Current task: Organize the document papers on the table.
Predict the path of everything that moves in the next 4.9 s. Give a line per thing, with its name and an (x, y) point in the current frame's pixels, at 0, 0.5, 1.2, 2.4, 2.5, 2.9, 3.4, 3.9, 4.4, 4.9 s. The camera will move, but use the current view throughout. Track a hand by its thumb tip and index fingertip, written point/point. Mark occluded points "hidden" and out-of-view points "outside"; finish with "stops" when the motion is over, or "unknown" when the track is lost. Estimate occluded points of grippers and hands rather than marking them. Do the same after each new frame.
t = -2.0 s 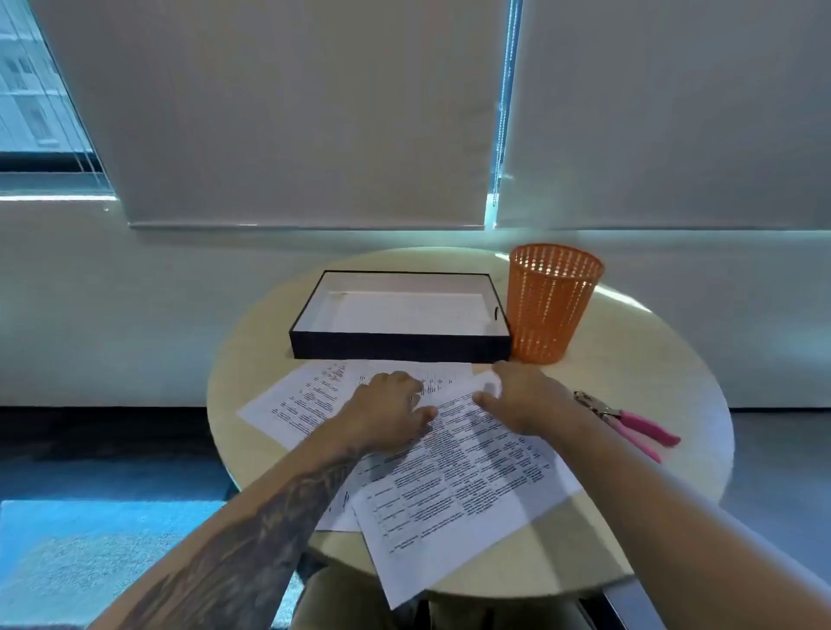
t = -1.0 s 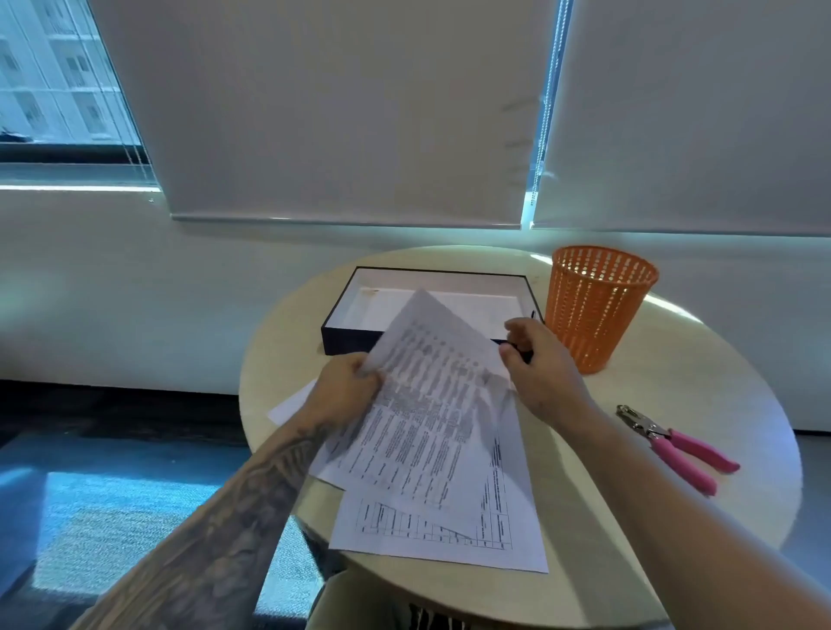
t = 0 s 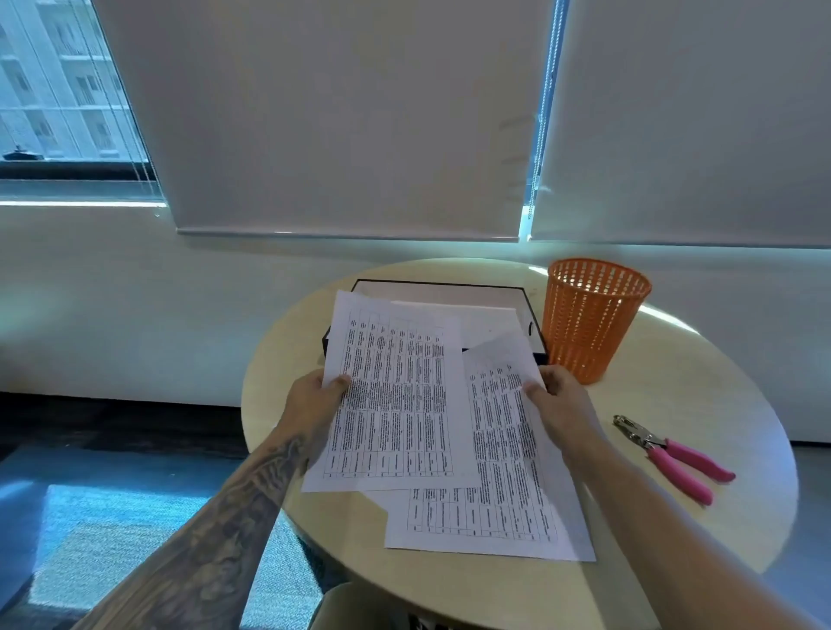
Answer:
printed paper sheet: (393, 394) (428, 385) (460, 344) (447, 327) (446, 342) (439, 342) (426, 285) (311, 313) (326, 355) (308, 364)
printed paper sheet: (493, 455) (500, 412) hidden hidden hidden hidden hidden hidden hidden hidden
printed paper sheet: (405, 451) (405, 451) (405, 451) (405, 451) (405, 451) (405, 451) (405, 451) (396, 445) (481, 481) (500, 495)
left hand: (345, 378)/(350, 377) (376, 364)/(378, 364) (389, 346)/(399, 335) (353, 314)/(361, 305) (352, 333)/(359, 323) (353, 363)/(360, 343) (386, 338)/(392, 336) (313, 336)/(314, 340) (303, 367)/(306, 360) (286, 380)/(286, 372)
right hand: (528, 378)/(524, 375) (526, 324)/(518, 326) (510, 350)/(516, 329) (528, 326)/(518, 313) (525, 342)/(514, 329) (514, 358)/(506, 341) (472, 344)/(473, 334) (438, 420)/(443, 403) (463, 427)/(471, 399) (492, 426)/(493, 419)

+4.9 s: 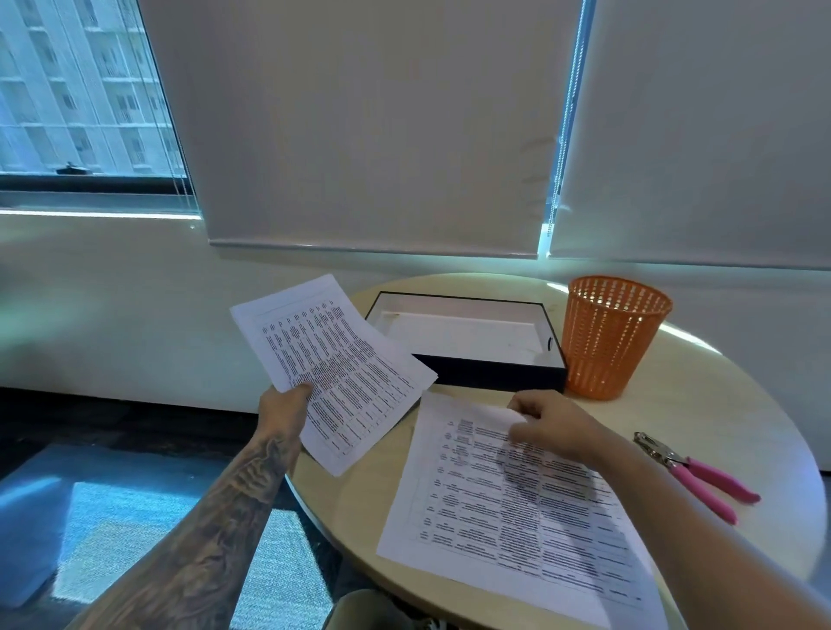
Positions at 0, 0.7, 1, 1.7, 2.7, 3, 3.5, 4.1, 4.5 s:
printed paper sheet: (334, 372) (393, 424) (388, 430) hidden hidden hidden hidden hidden hidden
printed paper sheet: (522, 504) (475, 420) (476, 413) (481, 348) (483, 316) (469, 369) (474, 371) (476, 340) (476, 345)
left hand: (313, 386)/(313, 379) (412, 375)/(420, 390) (411, 389)/(415, 385) (409, 350)/(411, 339) (380, 326)/(389, 310) (381, 385)/(390, 361) (396, 397)/(398, 375) (377, 320)/(339, 306) (444, 391)/(450, 390)
right hand: (512, 438)/(514, 431) (516, 394)/(519, 391) (521, 396)/(519, 389) (524, 381)/(543, 356) (561, 335)/(558, 319) (551, 387)/(545, 371) (541, 409)/(535, 386) (527, 383)/(531, 378) (510, 389)/(507, 381)

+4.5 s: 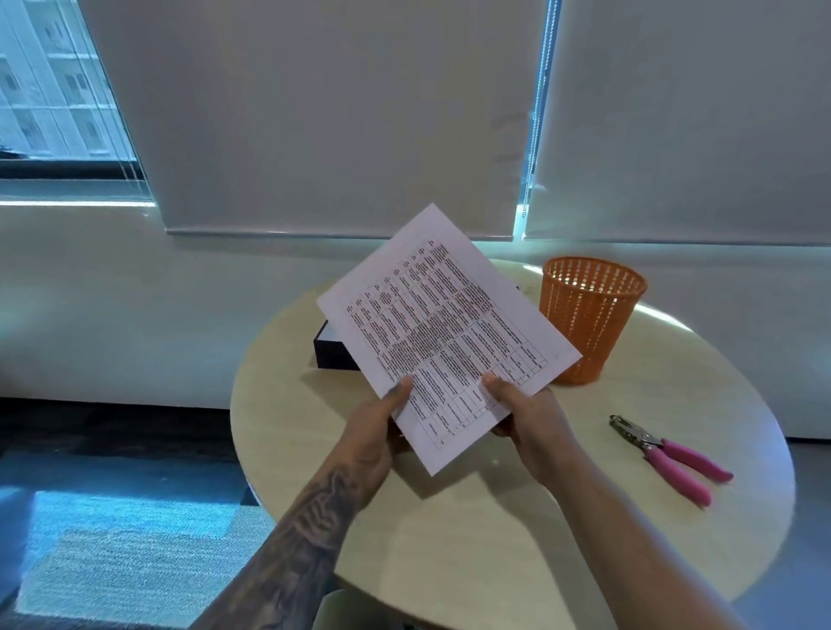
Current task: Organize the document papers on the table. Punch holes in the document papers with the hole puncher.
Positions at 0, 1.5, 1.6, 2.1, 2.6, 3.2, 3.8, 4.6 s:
printed paper sheet: (444, 335) (411, 348) (404, 346) (387, 343) stops
pink-handled hole puncher: (662, 453) (546, 451) (526, 446) (510, 443) (490, 473) (478, 472) (473, 476) (467, 461)
left hand: (414, 384)/(422, 381) (410, 385)/(411, 382) (405, 383)/(405, 382) (390, 378)/(389, 376) (392, 381)/(391, 380) (392, 379)/(392, 382) stops
right hand: (484, 379)/(480, 370) (547, 453)/(542, 430) (522, 446)/(515, 437) (512, 419)/(494, 456) (489, 472)/(495, 494) (473, 473)/(483, 493) (465, 472)/(484, 495) (469, 459)/(495, 491)

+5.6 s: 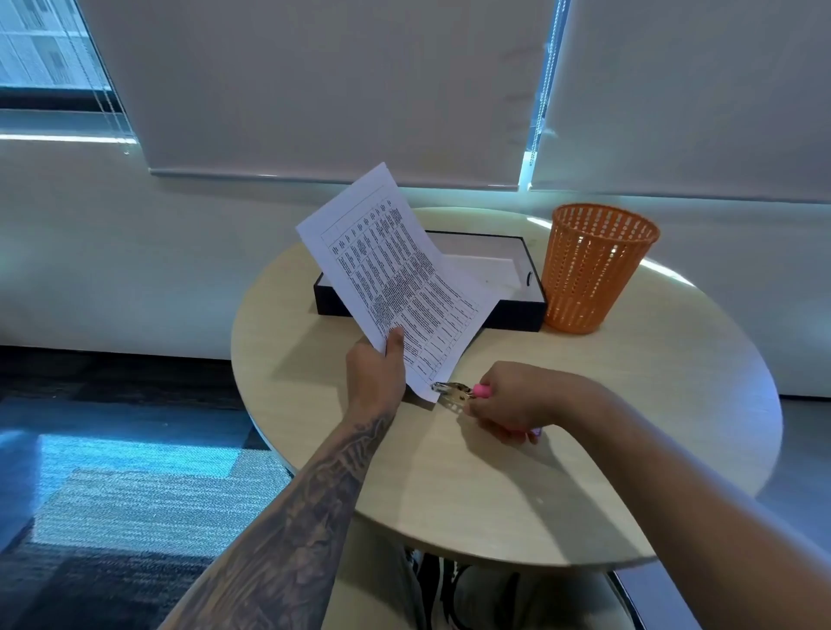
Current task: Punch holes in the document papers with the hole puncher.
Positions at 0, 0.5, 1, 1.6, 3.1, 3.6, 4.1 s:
pink-handled hole puncher: (480, 396) (528, 383) (528, 379) (522, 384) (514, 383) (520, 385) (562, 390)
right hand: (475, 401)/(498, 427) (512, 372)/(518, 401) (509, 369)/(518, 401) (502, 374)/(516, 404) (492, 376)/(519, 408) (498, 373)/(524, 401) (544, 395)/(571, 390)

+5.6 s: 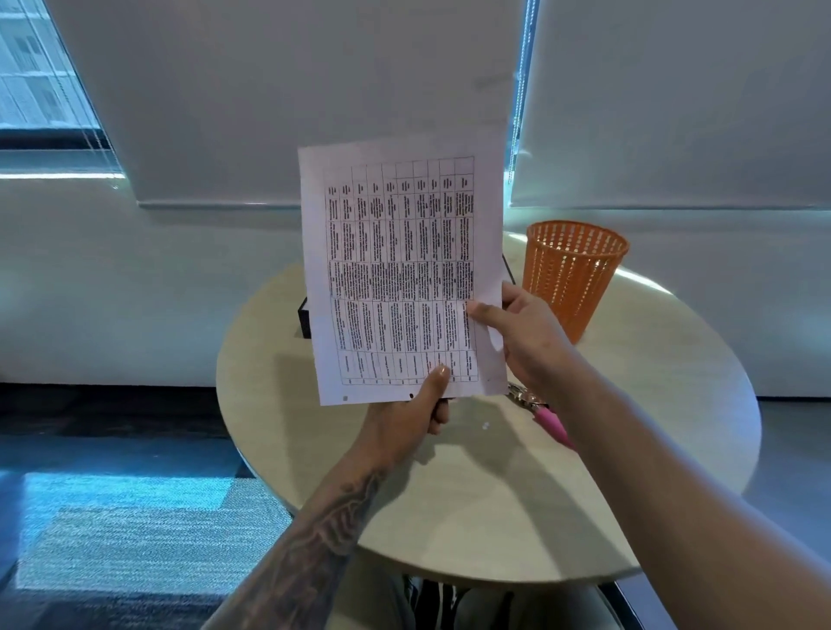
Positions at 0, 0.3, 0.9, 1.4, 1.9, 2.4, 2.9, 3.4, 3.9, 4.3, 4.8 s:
printed paper sheet: (403, 274) (383, 283) (349, 277) (334, 257) (341, 255) (346, 258) (354, 278) (386, 292) (407, 295) (401, 289) (396, 287)
pink-handled hole puncher: (543, 413) (543, 413) (514, 383) (485, 393) (481, 390) (469, 396) (475, 405) (491, 416) (487, 420) (496, 419) (550, 406)
left hand: (441, 365)/(447, 408) (430, 367)/(430, 400) (402, 349)/(412, 378) (397, 328)/(409, 353) (401, 326)/(411, 344) (406, 332)/(417, 360) (411, 343)/(423, 366) (430, 369)/(428, 375) (430, 370)/(429, 379) (427, 367)/(423, 379) (436, 364)/(419, 354)
right hand: (473, 306)/(461, 292) (494, 335)/(500, 333) (513, 369)/(500, 390) (486, 375)/(455, 410) (479, 376)/(457, 399) (459, 367)/(449, 413) (466, 371)/(459, 420) (471, 382)/(481, 429) (466, 387)/(482, 431) (473, 385)/(486, 433) (542, 410)/(565, 408)

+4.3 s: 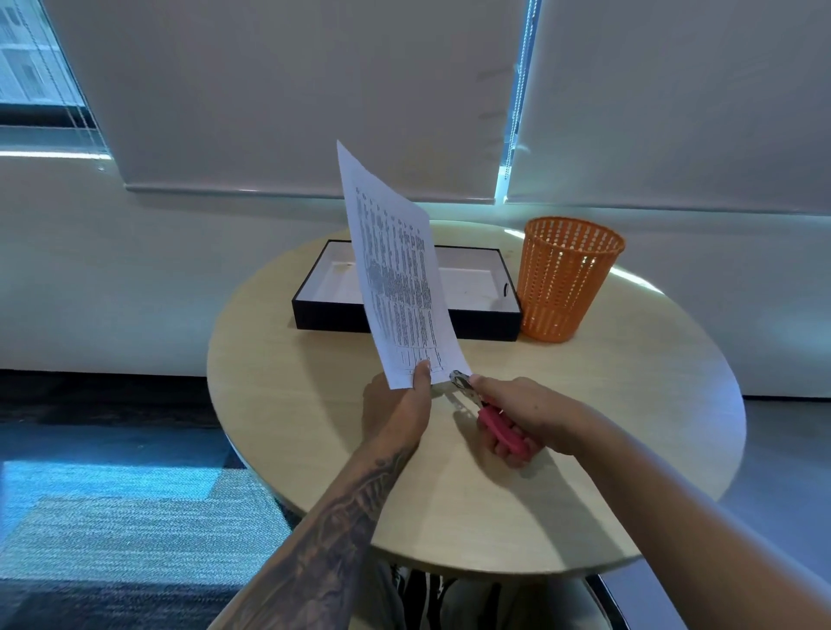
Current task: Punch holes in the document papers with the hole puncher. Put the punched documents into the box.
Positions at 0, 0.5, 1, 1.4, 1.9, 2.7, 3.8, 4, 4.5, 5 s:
printed paper sheet: (399, 281) (395, 279) (445, 274) (455, 257) (432, 278) (438, 234) (413, 274) (412, 283) stops
pink-handled hole puncher: (491, 413) (543, 401) (549, 411) (549, 411) (549, 411) (549, 411) (549, 411) (549, 411) (549, 411) hidden
left hand: (423, 360)/(419, 372) (433, 357)/(415, 346) (468, 371)/(453, 416) (353, 258)/(363, 260) (375, 289)/(379, 275) (332, 253)/(330, 249) (344, 275)/(352, 279) (350, 286)/(344, 295) (358, 278)/(353, 287) (416, 330)/(423, 325)
right hand: (469, 379)/(481, 427) (536, 404)/(558, 403) (506, 291)/(498, 277) (517, 271)/(512, 254) (491, 290)/(486, 277) (501, 287)/(498, 275) (477, 277)/(468, 271) (478, 290)/(469, 289) (471, 284)/(468, 288) (461, 351)/(449, 351)

